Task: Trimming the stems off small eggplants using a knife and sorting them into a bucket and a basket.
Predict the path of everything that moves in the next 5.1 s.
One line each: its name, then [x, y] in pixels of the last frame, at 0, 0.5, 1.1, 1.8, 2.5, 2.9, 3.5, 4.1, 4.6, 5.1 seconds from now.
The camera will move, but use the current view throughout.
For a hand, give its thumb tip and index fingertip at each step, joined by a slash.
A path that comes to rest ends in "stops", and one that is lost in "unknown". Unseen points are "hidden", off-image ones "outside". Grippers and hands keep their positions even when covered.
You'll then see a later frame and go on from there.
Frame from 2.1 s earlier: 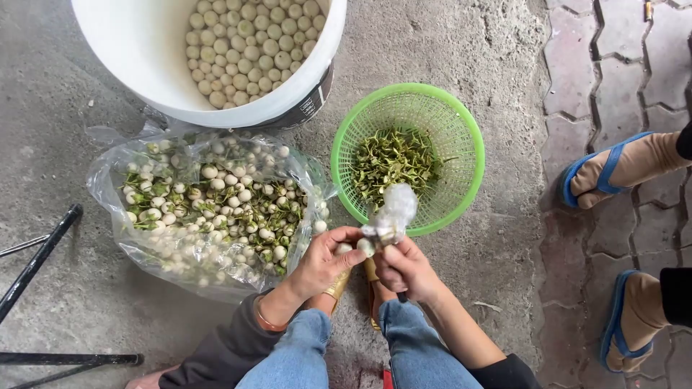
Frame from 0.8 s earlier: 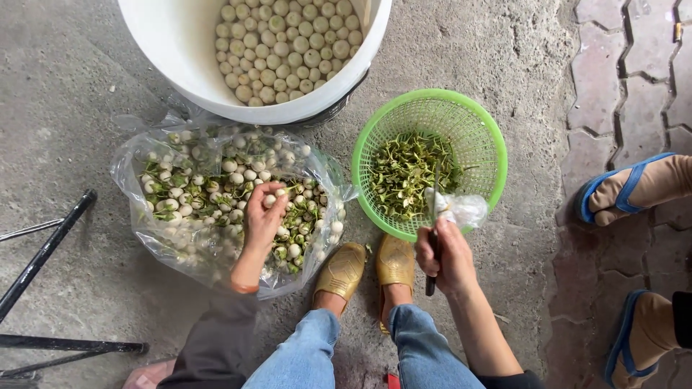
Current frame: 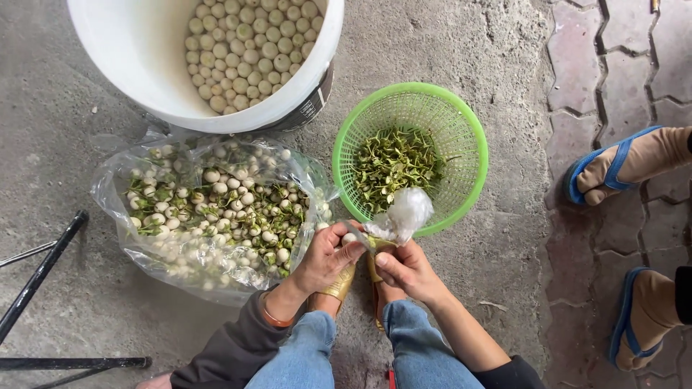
black-handled knife: [374, 251] [411, 243] [400, 237] [390, 233] [386, 257] [359, 263] [392, 266] [411, 245] [394, 271] [401, 274]
small white eggplant: [349, 240] [364, 249] [349, 227] hidden hidden hidden hidden hidden hidden hidden
small white eggplant: [365, 242] [382, 253] [369, 223] hidden hidden hidden hidden hidden hidden hidden
small white eggplant: hidden hidden hidden hidden [269, 210] [347, 247] [374, 245] [378, 232] [364, 227] [363, 209]
left hand: [366, 240]/[367, 235] [384, 256]/[388, 255] [370, 232]/[372, 214] [275, 206]/[270, 203] [278, 215]/[277, 202] [360, 258]/[352, 239] [376, 248]/[371, 239] [375, 242]/[379, 227] [363, 239]/[367, 228] [354, 209]/[363, 204]
right hand: [379, 257]/[367, 235] [416, 239]/[401, 253] [401, 227]/[392, 247] [392, 223]/[389, 239] [380, 236]/[380, 258] [359, 270]/[367, 292] [392, 258]/[382, 239] [401, 225]/[408, 255] [393, 262]/[396, 283] [385, 259]/[385, 277]

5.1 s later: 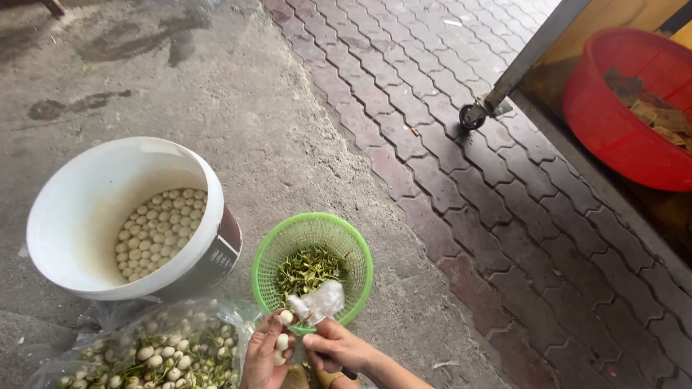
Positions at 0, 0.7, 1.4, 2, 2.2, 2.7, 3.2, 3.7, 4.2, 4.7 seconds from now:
black-handled knife: [322, 348] [334, 340] [337, 331] [307, 331] [301, 359] [298, 372] [328, 365] [319, 308] [296, 375] [294, 369]
small white eggplant: [285, 317] [300, 330] hidden hidden hidden hidden hidden hidden hidden hidden
small white eggplant: hidden hidden hidden hidden [200, 376] [281, 359] [293, 342] hidden hidden hidden
small white eggplant: hidden hidden hidden hidden hidden hidden hidden hidden [241, 362] [285, 361]
left hand: [277, 319]/[285, 313] [295, 335]/[304, 327] [119, 258]/[142, 256] outside [208, 380]/[195, 366] [285, 365]/[283, 346] [293, 345]/[294, 330] [204, 379]/[196, 373] [242, 369]/[234, 353] [285, 368]/[283, 353]
right hand: [303, 339]/[312, 357] [325, 342]/[333, 354] [343, 335]/[326, 329] [309, 323]/[302, 331] [295, 341]/[296, 357] [303, 377]/outside [329, 356]/[317, 358] [316, 298]/[322, 310] [291, 366]/[300, 381] [299, 376]/outside

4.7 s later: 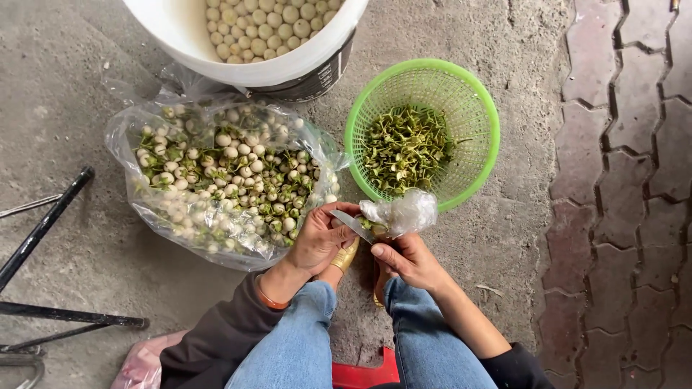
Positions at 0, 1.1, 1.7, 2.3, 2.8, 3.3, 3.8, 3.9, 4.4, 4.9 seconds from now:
black-handled knife: [368, 238] [426, 204] [378, 241] [367, 240] [380, 239] [418, 237] [432, 214] [441, 210] [422, 208] [425, 210]
small white eggplant: [360, 224] hidden [304, 200] hidden hidden [361, 199] [351, 208] hidden hidden hidden
small white eggplant: hidden hidden [320, 197] [362, 234] [372, 227] [382, 203] [367, 206] [330, 194] hidden hidden
left hand: [359, 232]/[360, 214] [293, 178]/[301, 178] [327, 209]/[322, 190] [365, 239]/[363, 232] [374, 234]/[367, 224] [390, 215]/[389, 203] [367, 213]/[372, 201] [330, 198]/[332, 190] [308, 216]/[301, 202] [287, 174]/[283, 156]
right hand: [371, 248]/[379, 268] [434, 188]/[430, 220] [373, 229]/[373, 239] [377, 251]/[368, 237] [387, 251]/[374, 223] [419, 220]/[406, 229] [429, 181]/[420, 202] [439, 180]/[429, 204] [423, 178]/[414, 196] [425, 180]/[412, 210]

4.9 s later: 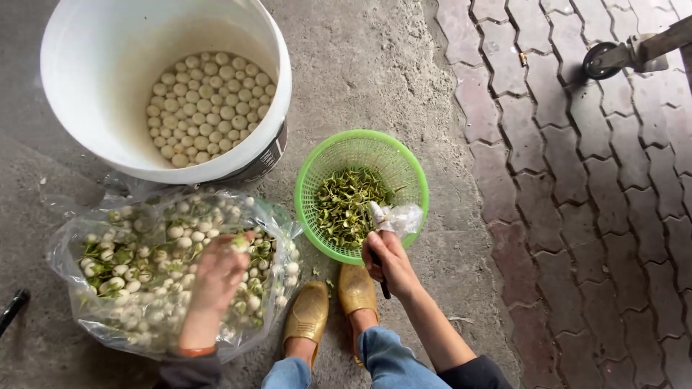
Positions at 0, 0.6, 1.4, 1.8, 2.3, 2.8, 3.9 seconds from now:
black-handled knife: [377, 257] [348, 266] [371, 250] [362, 262] [366, 251] [361, 255] [335, 272]
small white eggplant: [239, 244] [341, 253] [347, 249] [342, 250] hidden hidden hidden
left hand: [244, 251]/[238, 234] [341, 264]/[339, 246] [344, 253]/[347, 238] [343, 258]/[341, 238] [222, 206]/[186, 188] [245, 300]/[244, 281] [324, 267]/[325, 246]
right hand: [371, 230]/[367, 260] [351, 277]/[349, 279] [374, 248]/[367, 256] [365, 259]/[358, 262] [366, 240]/[361, 239] [359, 242]/[346, 228] [341, 282]/[337, 273]

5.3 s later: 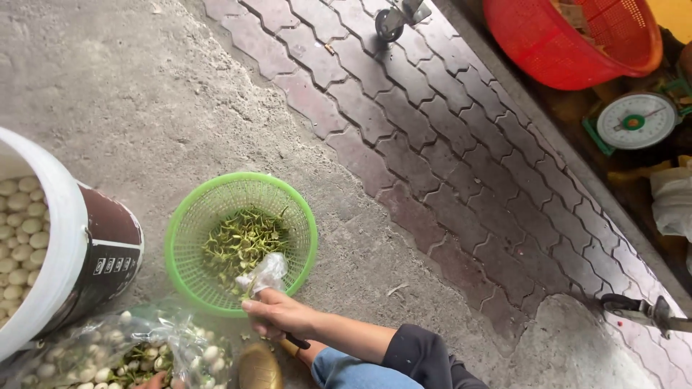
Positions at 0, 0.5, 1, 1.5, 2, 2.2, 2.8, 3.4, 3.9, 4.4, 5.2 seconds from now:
black-handled knife: [270, 322] [270, 325] [245, 312] [240, 342] [250, 329] [277, 307] [261, 311] [264, 313] [261, 316] [260, 345] [246, 345]
small white eggplant: hidden hidden [142, 357] [225, 327] [248, 326] [253, 325] [237, 321] hidden hidden hidden hidden
small white eggplant: hidden hidden hidden hidden hidden hidden hidden hidden hidden [167, 360] [237, 346]
right hand: [241, 303]/[265, 331] [243, 300]/[264, 331] [241, 315]/[247, 327] [247, 346]/[244, 350] [253, 333]/[258, 334] [283, 305]/[266, 310] [259, 304]/[266, 318] [258, 308]/[238, 303] [252, 310]/[234, 306] [245, 344]/[272, 355] [259, 353]/[242, 326]

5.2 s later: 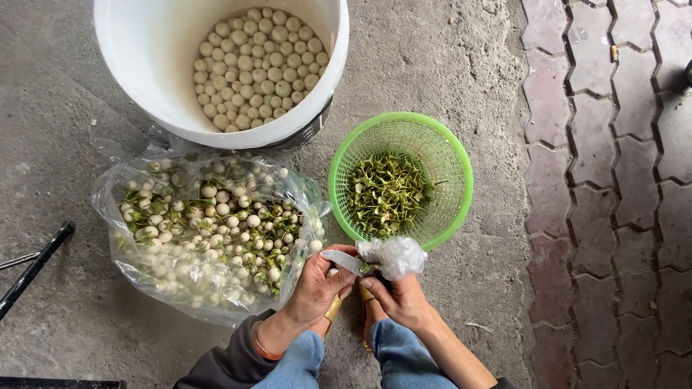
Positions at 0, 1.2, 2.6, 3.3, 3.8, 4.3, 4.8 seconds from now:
black-handled knife: [360, 269] [384, 257] [376, 261] [350, 274] [379, 272] [387, 257] [388, 254]
small white eggplant: [358, 266] [325, 255] hidden hidden hidden hidden hidden
small white eggplant: hidden hidden [295, 218] [347, 263] [351, 265] [334, 261] hidden
left hand: [354, 270]/[358, 256] [325, 261]/[330, 247] [289, 222]/[295, 207] [340, 273]/[348, 254] [349, 271]/[353, 255] [323, 262]/[342, 245] [265, 217]/[254, 215]
right hand: [365, 283]/[367, 252] [387, 255]/[370, 240] [376, 257]/[380, 273] [355, 286]/[352, 271] [381, 275]/[368, 270] [387, 248]/[377, 233] [386, 243]/[377, 223]

